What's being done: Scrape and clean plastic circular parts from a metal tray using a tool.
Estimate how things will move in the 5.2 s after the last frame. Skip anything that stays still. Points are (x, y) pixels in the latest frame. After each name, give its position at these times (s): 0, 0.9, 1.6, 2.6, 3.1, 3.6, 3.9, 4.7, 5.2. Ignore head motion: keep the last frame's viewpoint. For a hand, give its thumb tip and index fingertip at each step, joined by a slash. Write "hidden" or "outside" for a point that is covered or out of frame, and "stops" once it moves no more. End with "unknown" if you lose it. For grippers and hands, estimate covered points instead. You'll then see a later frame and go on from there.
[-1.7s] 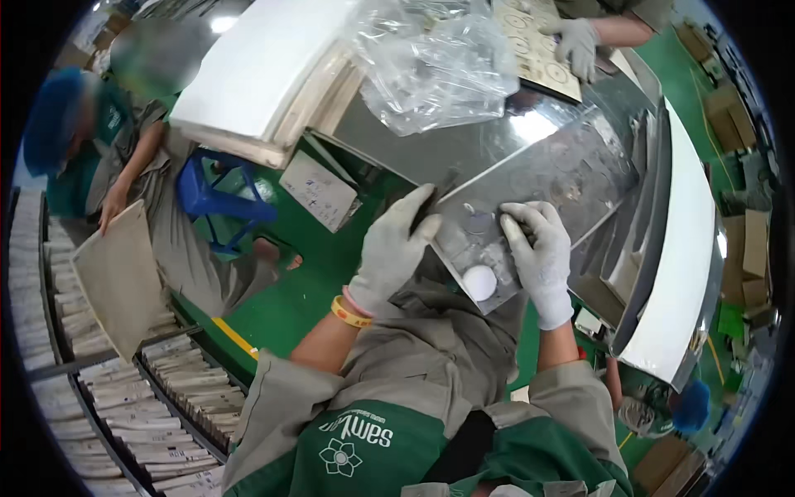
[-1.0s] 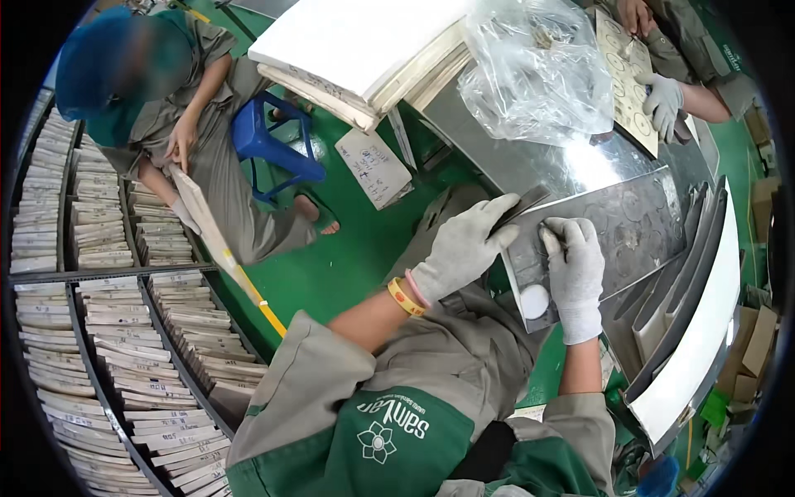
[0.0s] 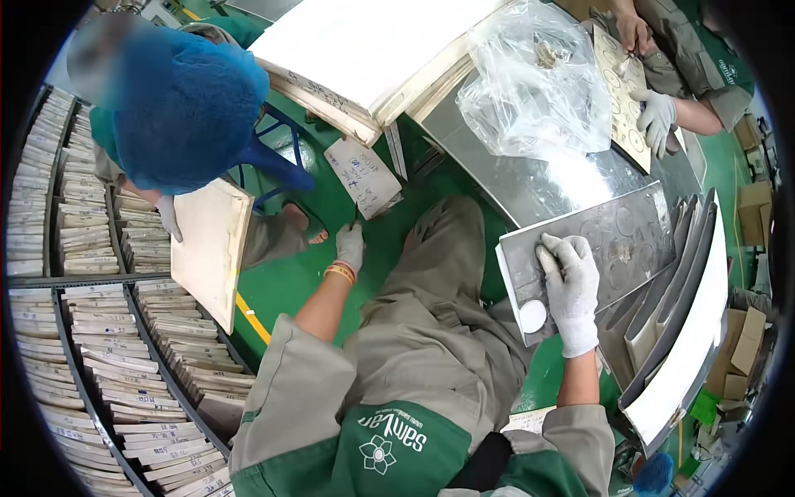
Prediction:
metal scraper: (354, 219) (352, 236) (363, 223) (497, 212) (434, 222) (429, 218) (426, 220) (434, 228) (454, 238)
left hand: (358, 219)/(361, 224) (353, 237)/(348, 238) (363, 237)/(360, 229) (480, 235)/(483, 203) (431, 239)/(432, 218) (418, 237)/(420, 219) (415, 238)/(419, 221) (423, 253)/(427, 231) (450, 255)/(452, 231)
right hand: (542, 253)/(546, 239) (563, 238)/(570, 235) (597, 259)/(598, 255) (587, 75)/(593, 76) (539, 52)/(541, 55) (536, 63)/(536, 61) (529, 54)/(540, 27) (603, 69)/(609, 67) (608, 143)/(612, 141)

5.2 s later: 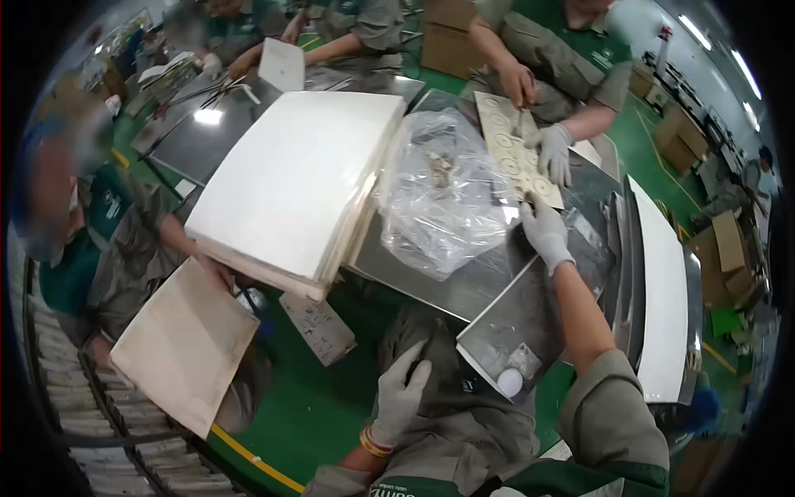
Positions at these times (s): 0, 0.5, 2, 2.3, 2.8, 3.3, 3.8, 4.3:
metal scraper: (425, 349) (426, 348) (472, 335) (473, 353) (488, 335) (476, 343) (504, 327) (479, 345)
left hand: (426, 364)/(421, 344) (429, 363)/(421, 343) (461, 359)/(462, 332) (458, 376)/(466, 349) (461, 363)/(478, 332) (456, 371)/(470, 339) (490, 340)/(497, 321) (462, 368)/(470, 344)
right hand: (525, 203)/(529, 198) (543, 192)/(550, 196) (573, 301)/(595, 272) (545, 299)/(545, 292) (543, 302)/(544, 295) (539, 304)/(541, 297) (535, 303)/(535, 297) (548, 299)/(546, 288)

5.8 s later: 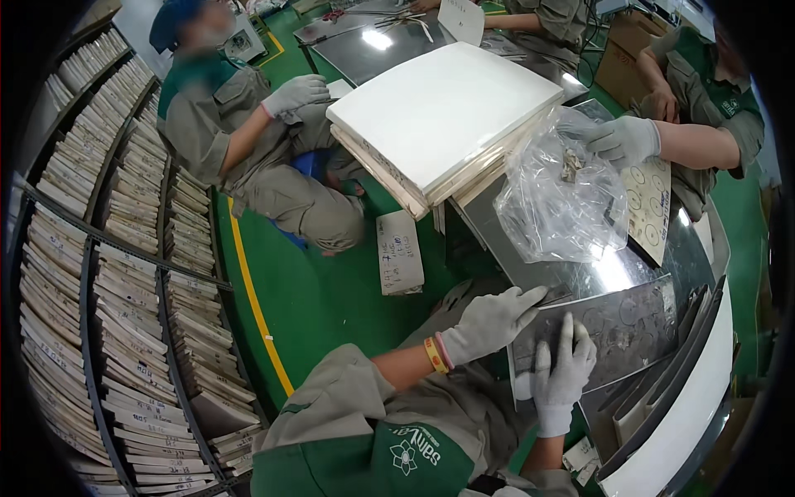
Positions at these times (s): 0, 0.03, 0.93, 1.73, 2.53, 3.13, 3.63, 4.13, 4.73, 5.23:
metal scraper: (547, 298) (546, 298) (553, 294) stops
right hand: (545, 346)/(568, 317) (551, 344)/(575, 316) (547, 343)/(559, 319) (553, 343)/(557, 323) (553, 343)/(550, 321) (555, 341)/(555, 322) (556, 340)/(570, 313) (554, 339)/(558, 317) (559, 325)/(561, 317) (563, 314)/(573, 313)

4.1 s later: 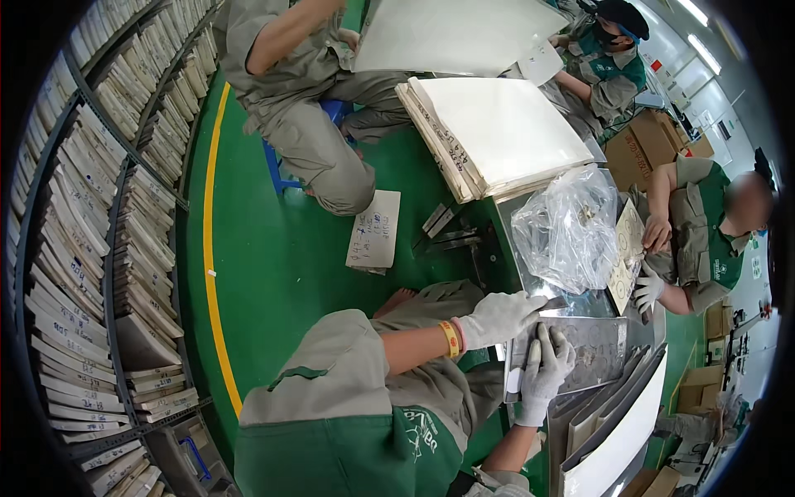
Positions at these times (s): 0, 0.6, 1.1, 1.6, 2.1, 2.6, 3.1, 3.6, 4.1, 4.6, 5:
metal scraper: (551, 304) (549, 307) (549, 307) (550, 307) (546, 306) (538, 311) (538, 315) (541, 319) (541, 319) (540, 308) (537, 311)
right hand: (535, 345)/(543, 327) (540, 335)/(543, 328) (543, 327)/(550, 329) (543, 329)/(548, 329) (539, 333)/(544, 325) (530, 330)/(538, 332) (552, 334)/(554, 332) (547, 337)/(553, 337) (546, 346)/(539, 356) (554, 331)/(550, 342) (553, 332)/(551, 341)

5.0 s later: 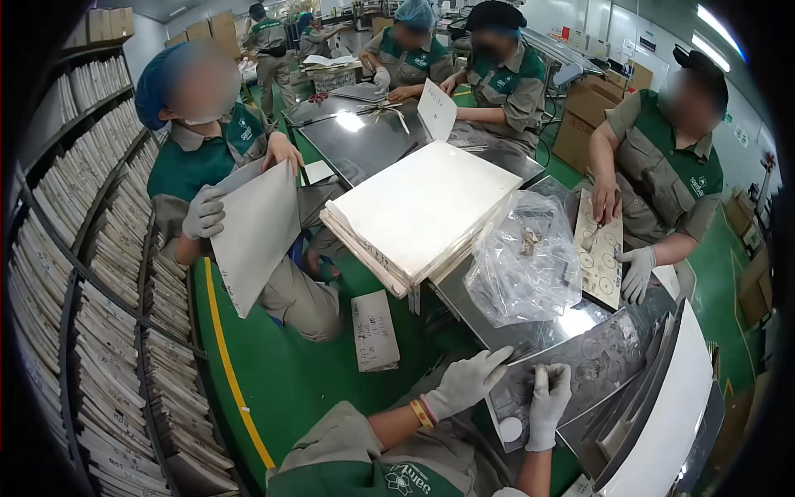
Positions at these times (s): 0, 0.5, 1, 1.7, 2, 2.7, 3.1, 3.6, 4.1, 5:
metal scraper: (514, 355) (513, 355) (516, 355) (486, 336) (398, 290) (402, 270) (402, 274) (400, 280) (396, 286) (397, 326)
rectangular metal tray with circular shapes: (568, 374) (568, 374) (568, 374) (566, 381) (569, 380) (566, 378) (564, 380) (563, 381) (563, 413) (547, 378)
left hand: (503, 370)/(508, 348) (501, 370)/(507, 347) (503, 369)/(507, 348) (490, 350)/(476, 325) (411, 284)/(414, 291) (423, 276)/(418, 266) (423, 284)/(418, 269) (422, 289)/(419, 279) (419, 293)/(413, 282) (393, 316)/(405, 313)
right hand: (540, 366)/(543, 374) (534, 368)/(538, 370) (531, 371)/(532, 363) (539, 366)/(537, 359) (542, 363)/(541, 355) (541, 361)/(539, 354) (539, 361)/(537, 354) (544, 360)/(543, 350) (556, 431)/(551, 428) (606, 355)/(580, 341)

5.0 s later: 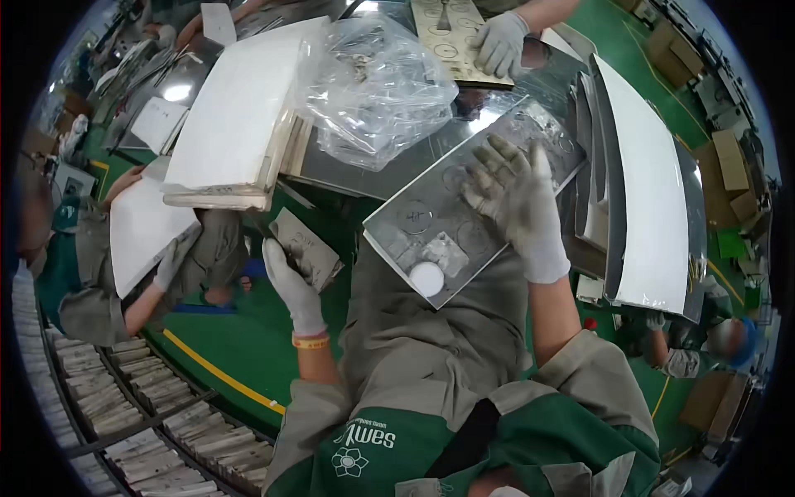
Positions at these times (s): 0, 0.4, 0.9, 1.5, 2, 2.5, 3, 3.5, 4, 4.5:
metal scraper: (281, 246) (395, 250) (411, 243) (412, 248) (357, 253) (365, 234) (368, 232) (369, 218) (367, 214) (372, 222)
rectangular metal tray with circular shapes: (475, 199) (474, 203) (480, 203) (475, 197) (477, 194) (484, 184) (488, 177) (494, 182) stops
left hand: (269, 240)/(280, 226) (368, 278)/(384, 247) (371, 253)/(397, 233) (384, 257)/(403, 238) (349, 273)/(354, 262) (378, 247)/(383, 250) (386, 239)/(385, 241) (382, 234)/(381, 241) (379, 226)/(380, 237) (392, 236)/(389, 238)
right hand: (531, 140)/(489, 138) (507, 161)/(516, 145) (507, 159)/(518, 143) (550, 152)/(558, 142) (527, 216)/(533, 201) (522, 214)/(531, 200) (525, 206)/(535, 190) (529, 204)/(537, 194) (519, 225)/(525, 210) (523, 204)/(527, 190)

